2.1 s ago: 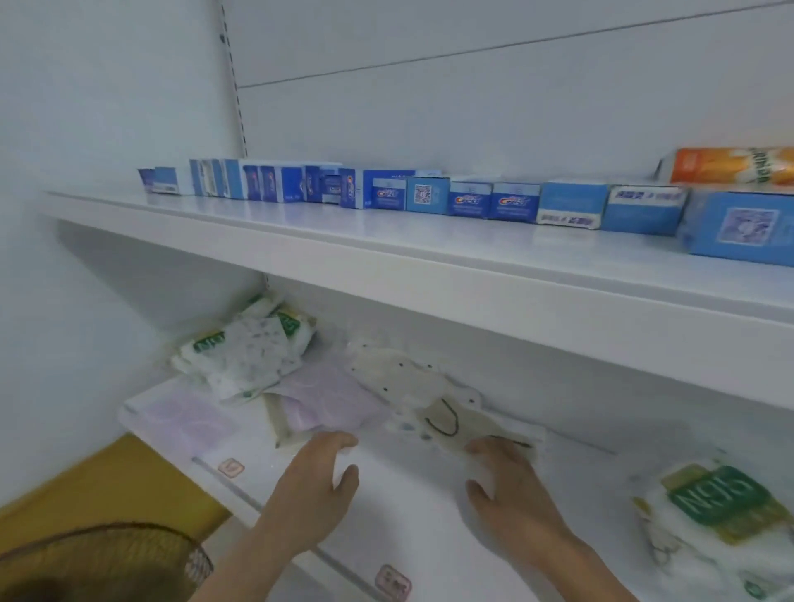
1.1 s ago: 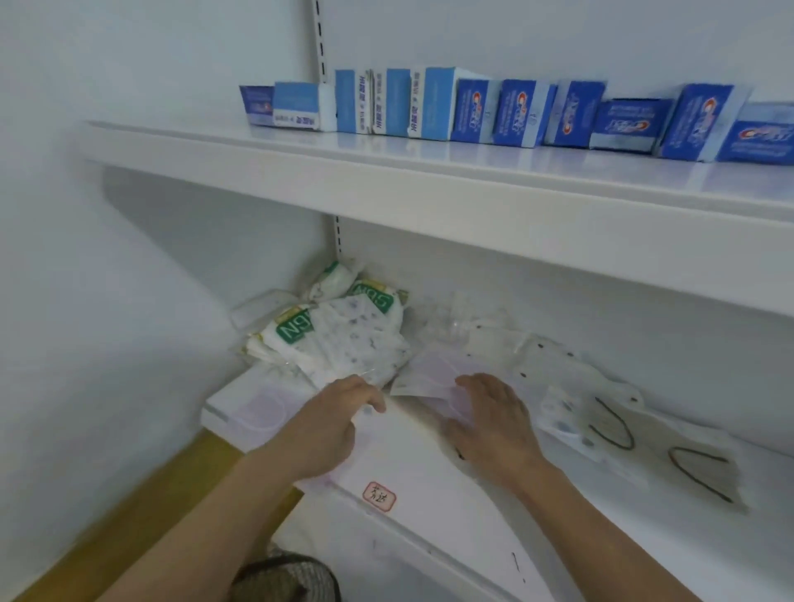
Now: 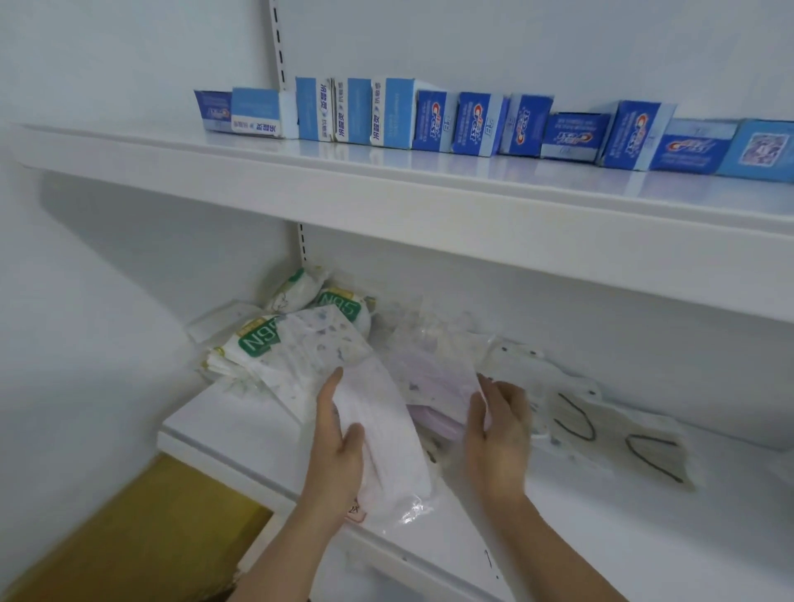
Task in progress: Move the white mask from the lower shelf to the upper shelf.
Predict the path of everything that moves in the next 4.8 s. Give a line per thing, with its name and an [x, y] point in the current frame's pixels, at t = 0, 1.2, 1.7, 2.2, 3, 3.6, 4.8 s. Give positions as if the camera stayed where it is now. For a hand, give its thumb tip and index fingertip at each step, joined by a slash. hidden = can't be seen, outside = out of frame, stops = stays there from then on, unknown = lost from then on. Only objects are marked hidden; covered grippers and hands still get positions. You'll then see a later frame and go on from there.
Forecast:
pink masks in clear wrappers: [378, 441] [378, 432] [384, 436] [378, 434] [388, 443] [388, 441] [401, 443]
left hand: [355, 428]/[350, 369] [351, 414]/[363, 430] [358, 416]/[371, 418] [355, 420]/[356, 399] [376, 418]/[385, 408] [356, 440]/[348, 428] [383, 437]/[382, 428]
right hand: [483, 398]/[477, 378] [432, 410]/[430, 386] [510, 354]/[510, 371] [541, 449]/[528, 400] [454, 362]/[456, 351] [447, 375]/[447, 390] [518, 435]/[514, 446]

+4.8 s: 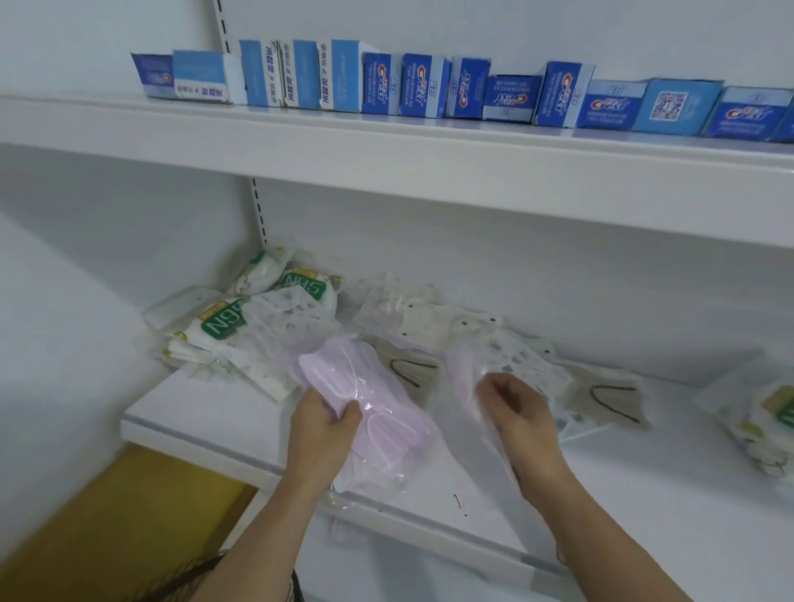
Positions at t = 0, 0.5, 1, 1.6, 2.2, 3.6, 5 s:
pink masks in clear wrappers: [372, 410] [462, 450] outside outside hidden outside hidden
left hand: [354, 404]/[353, 395] [460, 434]/[470, 423] outside outside unknown
right hand: [479, 389]/[477, 399] [511, 390]/[498, 401] outside unknown

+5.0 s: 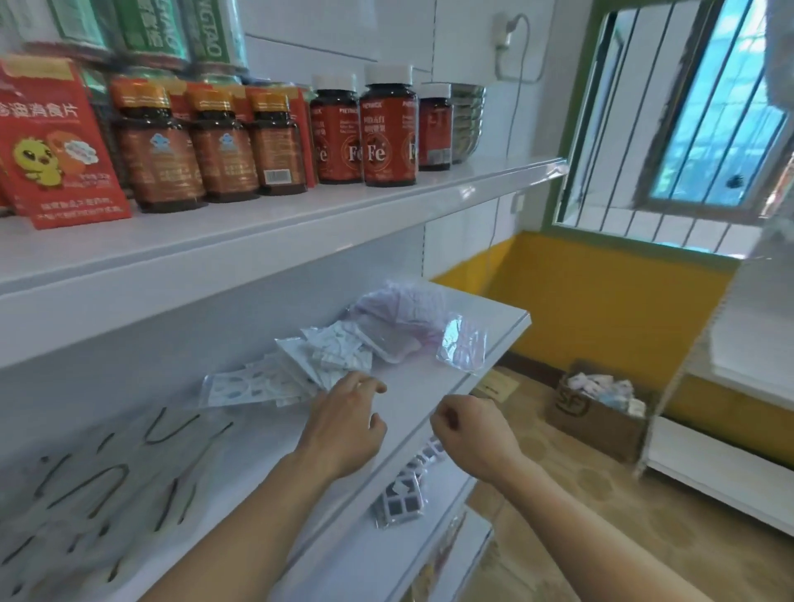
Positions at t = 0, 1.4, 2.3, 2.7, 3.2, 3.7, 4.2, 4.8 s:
left hand: [375, 412]/[383, 384] [288, 409]/[282, 400] unknown
right hand: [439, 416]/[448, 434] [402, 366]/[404, 354] unknown

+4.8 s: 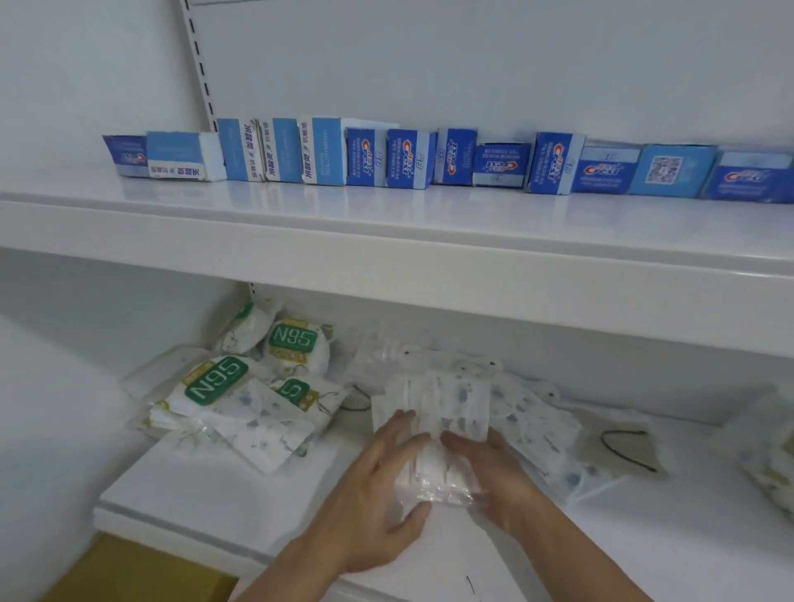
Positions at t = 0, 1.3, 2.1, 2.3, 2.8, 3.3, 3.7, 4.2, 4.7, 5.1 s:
patterned white masks in wrappers: [434, 428] [468, 447] [450, 445] [454, 448] [492, 472] [458, 460] [459, 463] [449, 471] [416, 453] [449, 459]
beige mask pack with black loops: [618, 444] [618, 444] [618, 444] [627, 440] [556, 421] [591, 498] [614, 509] stops
left hand: [427, 495]/[427, 436] [450, 449]/[444, 438] [461, 458]/[450, 431] [466, 461]/[452, 429] [500, 464]/[471, 433] [469, 460]/[445, 432] [466, 465]/[461, 445] [453, 469]/[457, 451] [445, 453]/[434, 431] [448, 464]/[430, 443]
right hand: [444, 439]/[434, 427] [514, 431]/[533, 420] [545, 479]/[550, 440] [543, 458]/[539, 424] [581, 451]/[570, 428] [630, 519]/[603, 498] [596, 447]/[587, 422] [607, 377]/[606, 367] [483, 423]/[467, 409] [495, 411]/[518, 378]

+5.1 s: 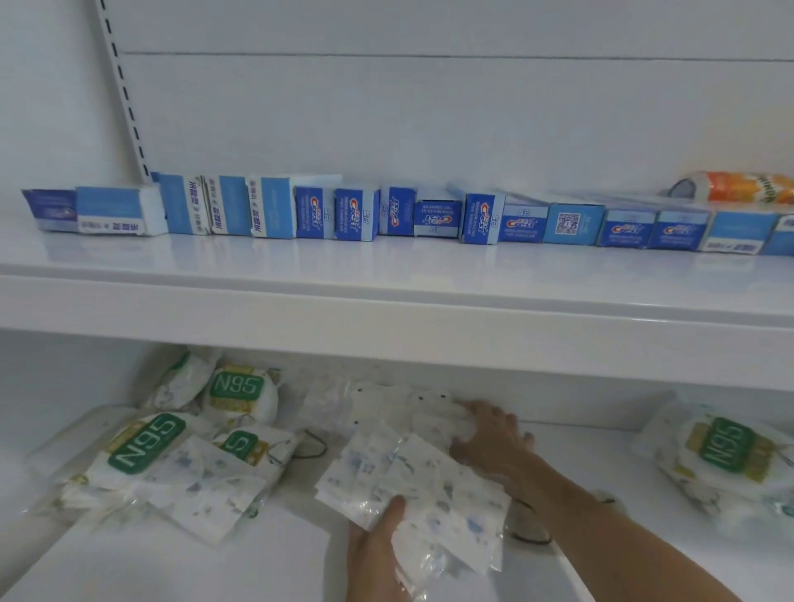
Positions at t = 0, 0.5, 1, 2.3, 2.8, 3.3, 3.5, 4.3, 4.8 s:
patterned white masks in wrappers: [409, 496] [416, 499] [487, 522] outside outside outside outside outside outside
left hand: [409, 502]/[390, 483] [411, 502]/[390, 481] [513, 525]/[479, 477] outside outside outside outside outside outside
right hand: [450, 441]/[468, 406] [485, 400]/[503, 393] [509, 500]/[544, 483] outside outside outside outside outside outside

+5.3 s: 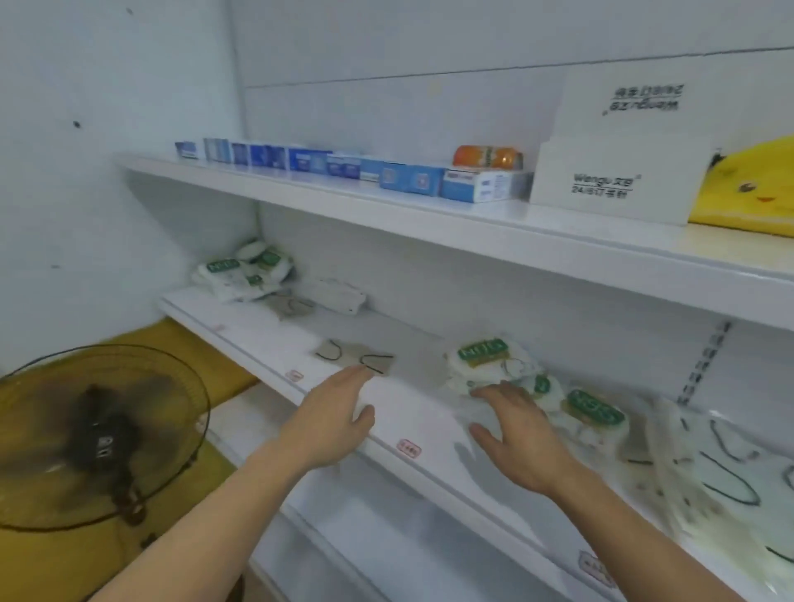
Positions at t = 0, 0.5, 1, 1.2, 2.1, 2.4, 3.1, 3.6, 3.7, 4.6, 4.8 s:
beige mask pack with black loops: [354, 356] [354, 356] [354, 356] [350, 353] [363, 334] [344, 340] [340, 349] [360, 359] [335, 337] [397, 363] [397, 363]
beige mask pack with black loops: [290, 305] [290, 305] [290, 305] [290, 303] [321, 330] [311, 340] [298, 333] [305, 327] [306, 327] [337, 324] [337, 324]
left hand: [372, 400]/[370, 362] [254, 334]/[256, 310] [260, 308]/[281, 290] [277, 315]/[302, 306] [306, 330]/[323, 322] [306, 333]/[322, 322] [301, 333]/[316, 333] [303, 329]/[318, 332] [304, 329]/[318, 334] [316, 342]/[319, 311] [300, 344]/[307, 305]
right hand: [472, 424]/[473, 393] [302, 342]/[303, 326] [317, 332]/[316, 311] [329, 342]/[346, 327] [363, 314]/[361, 321] [348, 319]/[348, 326] [337, 335]/[370, 319] [367, 338]/[391, 324] [329, 325]/[351, 313] [327, 341]/[340, 330] [307, 340]/[316, 329]

